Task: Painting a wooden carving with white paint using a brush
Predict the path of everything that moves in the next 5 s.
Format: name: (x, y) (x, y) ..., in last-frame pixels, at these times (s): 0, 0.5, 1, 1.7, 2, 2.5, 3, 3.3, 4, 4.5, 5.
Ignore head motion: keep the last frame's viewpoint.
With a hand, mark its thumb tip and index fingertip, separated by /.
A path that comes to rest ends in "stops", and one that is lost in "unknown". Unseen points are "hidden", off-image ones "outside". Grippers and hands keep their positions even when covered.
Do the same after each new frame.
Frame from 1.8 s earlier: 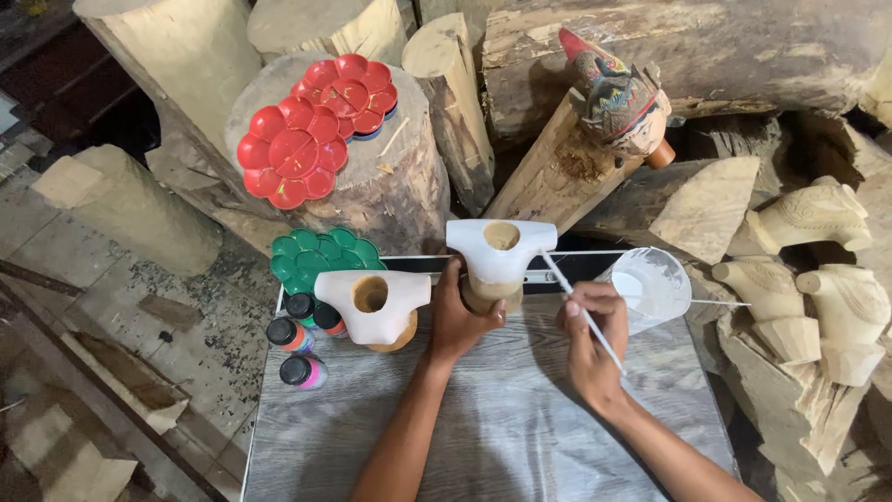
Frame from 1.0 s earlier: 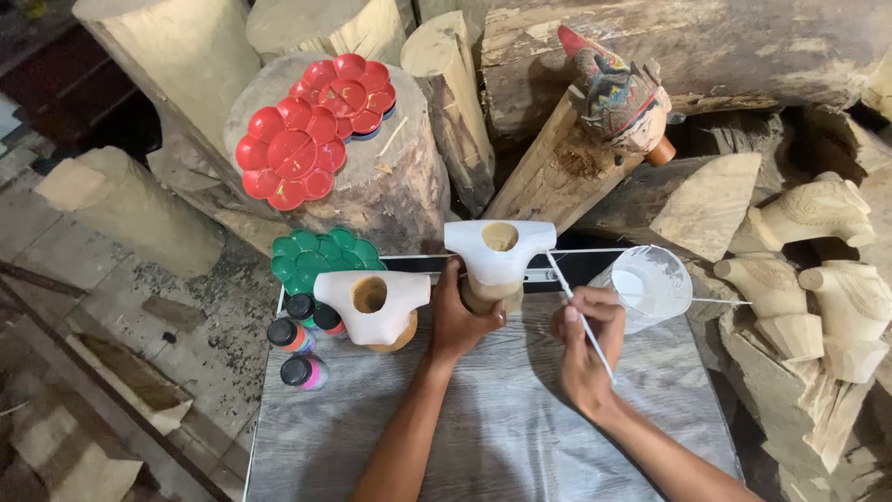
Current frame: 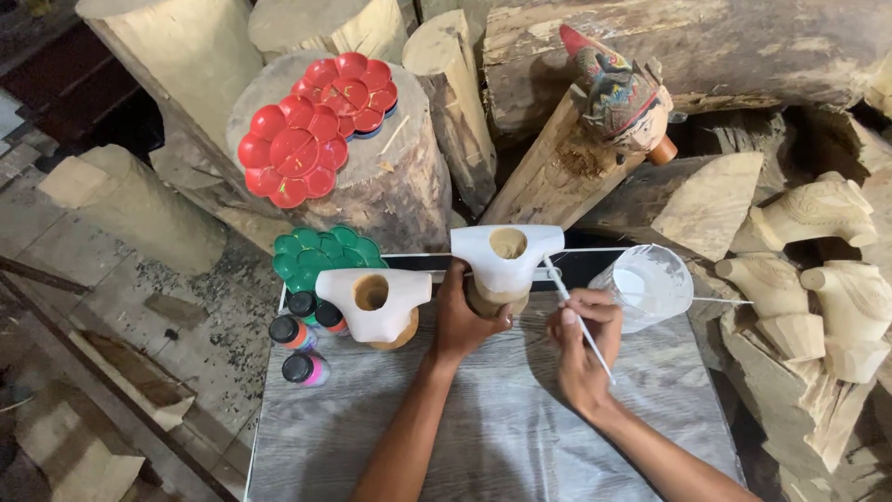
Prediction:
thin white paintbrush: (578, 319) (568, 325) (568, 316) (732, 283) (681, 278) (652, 272) (733, 254) (768, 283) (575, 331) (572, 329) (560, 332)
right hand: (572, 312)/(576, 307) (560, 316)/(563, 313) (562, 310)/(563, 308) (692, 289)/(685, 280) (667, 292)/(658, 285) (640, 287)/(641, 284) (719, 259)/(708, 262) (737, 282)/(742, 269) (566, 333)/(561, 327) (560, 324)/(555, 320) (548, 328)/(544, 329)

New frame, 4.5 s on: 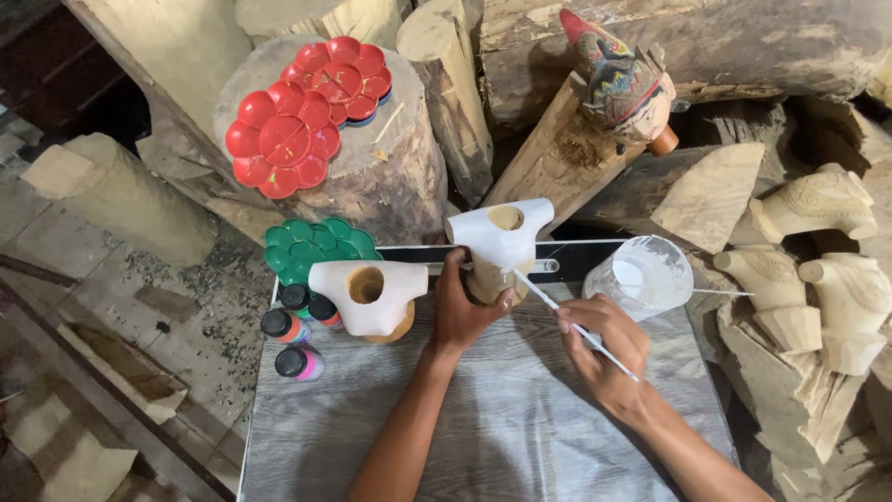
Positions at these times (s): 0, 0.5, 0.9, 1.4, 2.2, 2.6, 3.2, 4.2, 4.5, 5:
left hand: (511, 295)/(473, 250) (520, 303)/(474, 249) (520, 302)/(473, 247) (519, 304)/(474, 249) (521, 303)/(473, 255) (528, 296)/(472, 252) (531, 301)/(483, 253) (524, 304)/(480, 248) (516, 298)/(477, 244) (509, 295)/(479, 242)
right hand: (560, 319)/(555, 314) (549, 323)/(544, 323) (556, 317)/(554, 314) (570, 310)/(571, 310) (543, 328)/(542, 329) (562, 316)/(565, 320) (558, 313)/(556, 317) (563, 321)/(564, 323) (567, 323)/(568, 325) (571, 315)/(574, 316)

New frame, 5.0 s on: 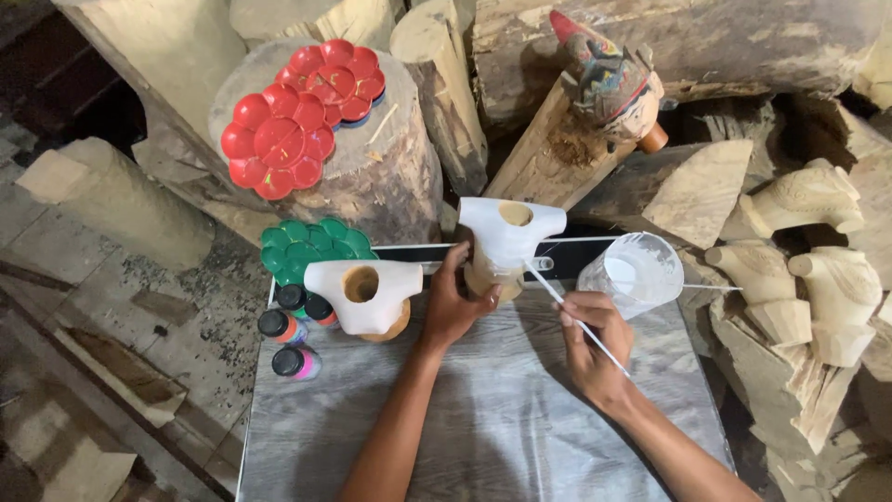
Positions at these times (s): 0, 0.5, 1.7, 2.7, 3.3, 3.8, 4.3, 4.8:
thin white paintbrush: (576, 317) (564, 311) (583, 308) (551, 322) (555, 314) (581, 307) (585, 305) (580, 322)
left hand: (503, 292)/(472, 241) (499, 297)/(474, 242) (518, 300)/(466, 244) (535, 304)/(479, 255) (530, 296)/(476, 251) (531, 294)/(471, 251) (528, 292)/(468, 248) (519, 298)/(469, 247)
right hand: (563, 311)/(566, 311) (550, 307)/(553, 306) (573, 301)/(577, 304) (537, 320)/(539, 319) (535, 301)/(538, 302) (562, 292)/(566, 298) (570, 299)/(572, 303) (564, 309)/(569, 314)

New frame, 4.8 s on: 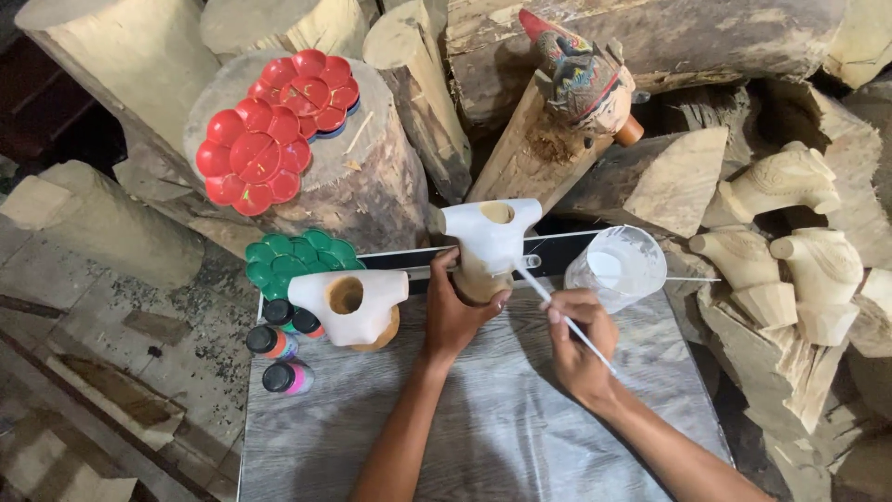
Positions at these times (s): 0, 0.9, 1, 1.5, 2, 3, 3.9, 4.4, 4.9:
white-painted wooden torso carving: (491, 241) (482, 241) (483, 241) (481, 243) stops
thin white paintbrush: (567, 319) (542, 321) (559, 317) (563, 310) (554, 319) (554, 308) (557, 298) (543, 313) (556, 305)
left hand: (508, 298)/(456, 250) (505, 297)/(451, 252) (504, 296)/(451, 252) (508, 296)/(449, 254) (510, 293)/(451, 254) (511, 295)/(451, 255) (486, 298)/(449, 250) (482, 297)/(452, 244) (496, 291)/(448, 246)
right hand: (551, 307)/(556, 312) (527, 318)/(530, 321) (548, 306)/(549, 310) (555, 302)/(556, 304) (542, 310)/(545, 316) (545, 301)/(546, 303) (548, 294)/(549, 290) (528, 307)/(530, 303) (545, 297)/(546, 295)

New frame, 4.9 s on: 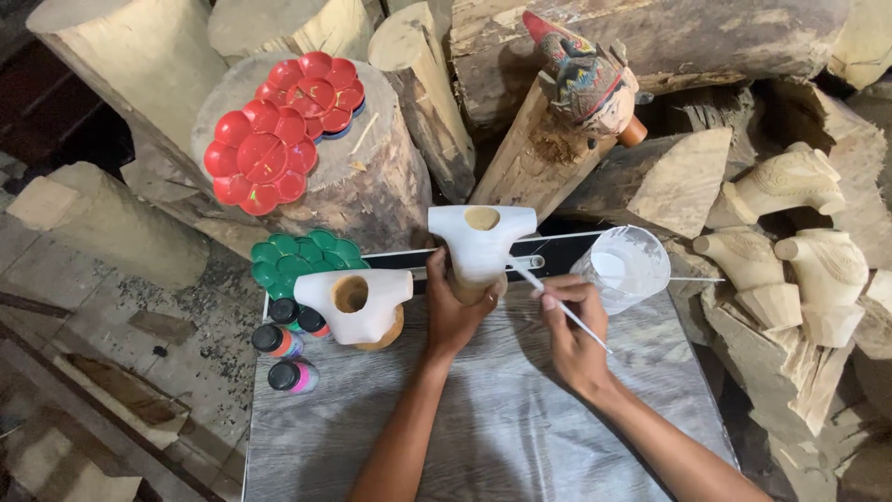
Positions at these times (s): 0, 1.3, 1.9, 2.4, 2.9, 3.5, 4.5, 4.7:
thin white paintbrush: (559, 304) (542, 321) (545, 302) (545, 303) (550, 302) (545, 312) (549, 323) (549, 309)
right hand: (547, 296)/(549, 294) (521, 309)/(523, 308) (531, 298)/(535, 296) (536, 299)/(537, 297) (541, 299)/(542, 295) (535, 306)/(534, 303) (531, 312)/(533, 310) (540, 304)/(539, 303)

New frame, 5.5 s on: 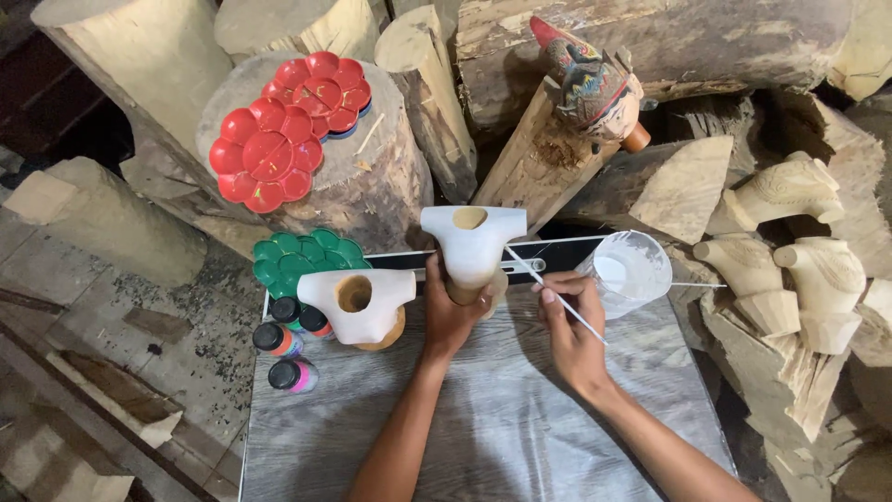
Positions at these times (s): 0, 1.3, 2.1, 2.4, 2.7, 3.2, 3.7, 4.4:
thin white paintbrush: (556, 294) (559, 298) (652, 268) (620, 263) (642, 248) (668, 261) (588, 327) (553, 302)
right hand: (548, 290)/(547, 289) (550, 293)/(551, 291) (639, 280)/(638, 279) (606, 278)/(610, 280) (625, 255)/(619, 256) (644, 265)/(632, 274) (571, 318)/(578, 317) (548, 299)/(550, 297)

